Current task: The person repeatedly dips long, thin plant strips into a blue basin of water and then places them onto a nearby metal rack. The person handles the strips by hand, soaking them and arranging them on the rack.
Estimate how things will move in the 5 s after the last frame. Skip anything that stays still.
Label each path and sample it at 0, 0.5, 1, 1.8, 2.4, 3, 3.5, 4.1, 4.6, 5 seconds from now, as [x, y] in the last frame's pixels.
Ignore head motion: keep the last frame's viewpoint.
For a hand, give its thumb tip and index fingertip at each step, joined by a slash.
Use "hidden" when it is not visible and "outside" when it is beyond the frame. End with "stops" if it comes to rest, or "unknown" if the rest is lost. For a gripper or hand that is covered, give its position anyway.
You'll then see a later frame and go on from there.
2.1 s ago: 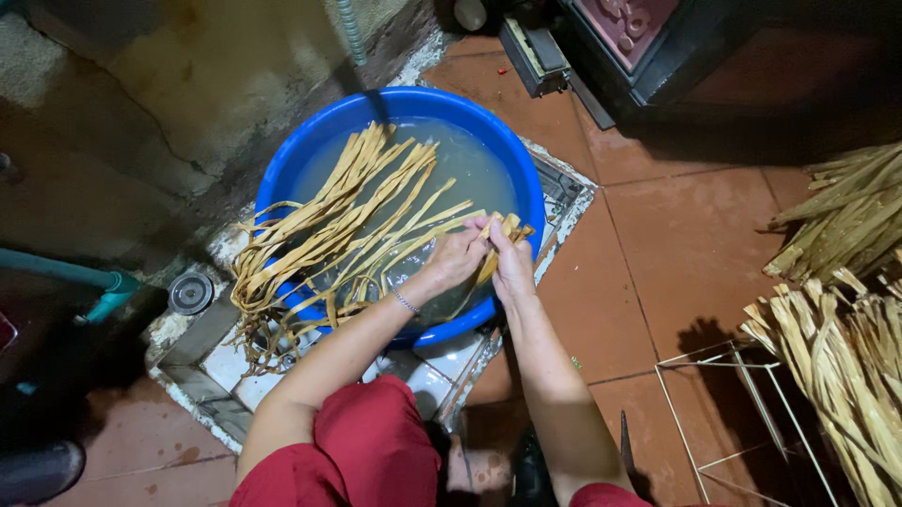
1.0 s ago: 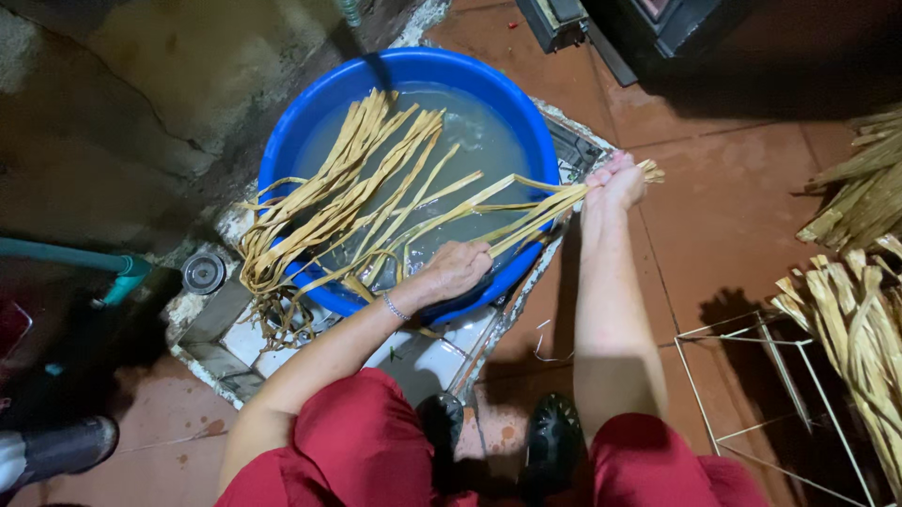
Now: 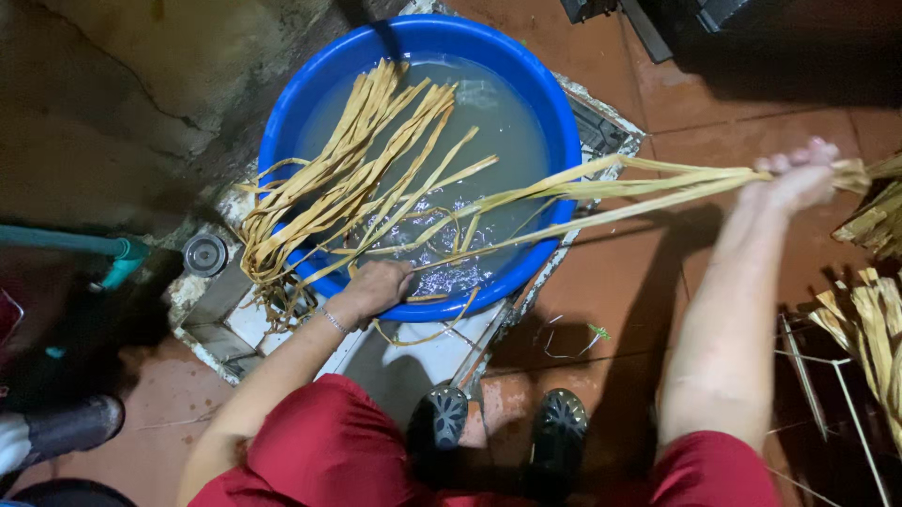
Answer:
bunch of long tan plant strips: [620, 190] [502, 234] [513, 228] [515, 227] [560, 204] [634, 196] [514, 226] [529, 231] [548, 211] [548, 207]
left hand: [408, 279]/[405, 275] [422, 208]/[420, 193] [459, 228]/[462, 222] [500, 221]/[500, 235] [490, 251]/[484, 253] [449, 264]/[447, 264] [421, 211]/[419, 203] [479, 199]/[483, 203] [548, 195]/[544, 191] [528, 221]/[518, 226]
right hand: [828, 145]/[812, 147] [508, 196]/[508, 196] [532, 181]/[523, 184] [529, 185]/[523, 189] [636, 154]/[635, 158] [806, 159]/[808, 162] [545, 165]/[543, 169] [545, 185]/[538, 180] [559, 182]/[548, 178] [591, 169]/[587, 172]

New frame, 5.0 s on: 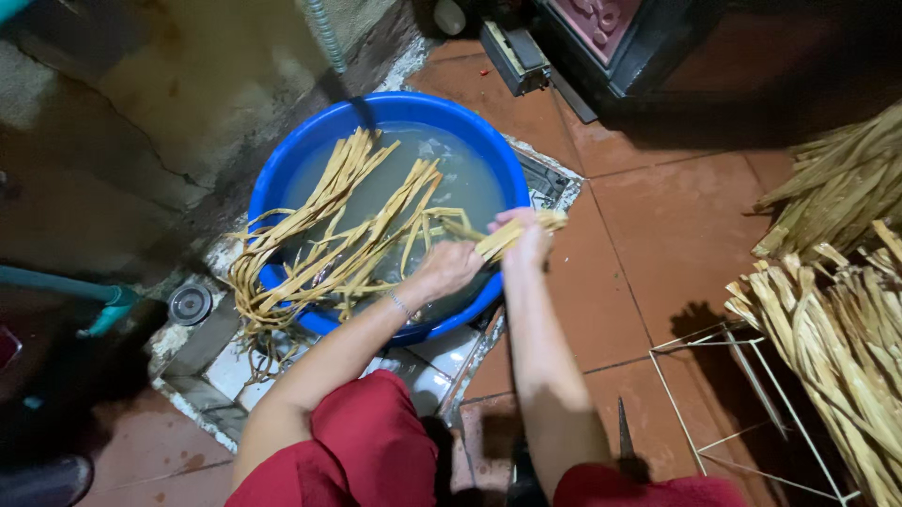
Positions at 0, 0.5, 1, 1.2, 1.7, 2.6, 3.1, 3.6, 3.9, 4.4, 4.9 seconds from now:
bunch of long tan plant strips: [493, 244] [509, 238] [548, 238] [531, 240] [451, 296] [474, 279] [483, 256] [533, 246] [529, 234] [442, 292] [457, 278]
left hand: [476, 255]/[469, 261] [434, 282]/[431, 282] [374, 318]/[369, 317] [374, 310]/[376, 308] [406, 256]/[401, 250] [458, 246]/[466, 254] [456, 266]/[454, 272] [421, 293]/[416, 296] [389, 302]/[385, 302] [393, 248]/[380, 245] [423, 269]/[430, 261]
right hand: [527, 210]/[524, 213] [586, 193]/[573, 199] [676, 180]/[667, 187] [619, 164]/[608, 171] [455, 255]/[458, 253] [471, 235]/[468, 229] [530, 214]/[522, 216] [648, 196]/[646, 201] [626, 171]/[625, 174] [442, 257]/[443, 255] [462, 236]/[452, 239]

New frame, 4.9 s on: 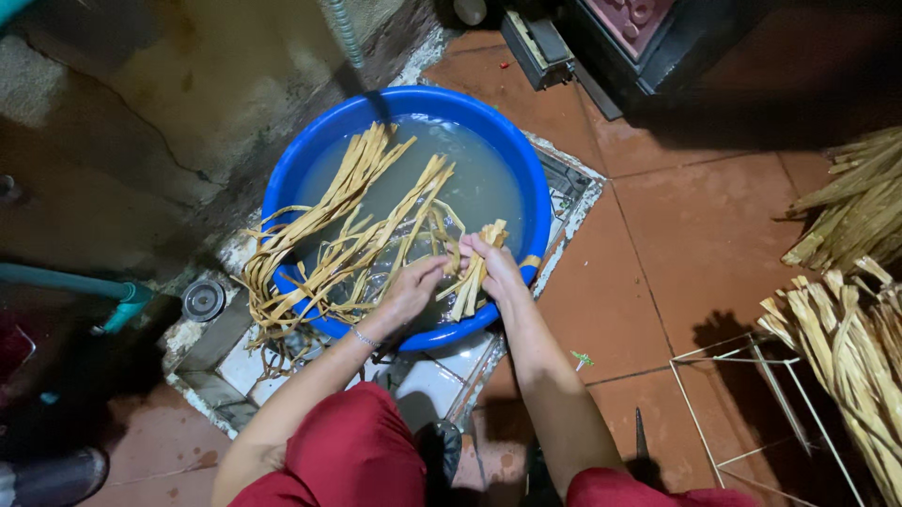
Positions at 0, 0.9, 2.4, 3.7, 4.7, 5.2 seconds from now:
bunch of long tan plant strips: [471, 279] [472, 276] [523, 230] [485, 257] [487, 252] [510, 236]
left hand: [437, 272]/[444, 263] [460, 242]/[464, 242] [375, 310]/[377, 306] [417, 285]/[416, 264] [469, 257]/[471, 264] [458, 276]/[452, 278]
right hand: [476, 236]/[466, 238] [465, 235]/[462, 229] [648, 171]/[643, 181] [508, 220]/[504, 213] [508, 215]/[503, 215] [564, 187]/[557, 188]

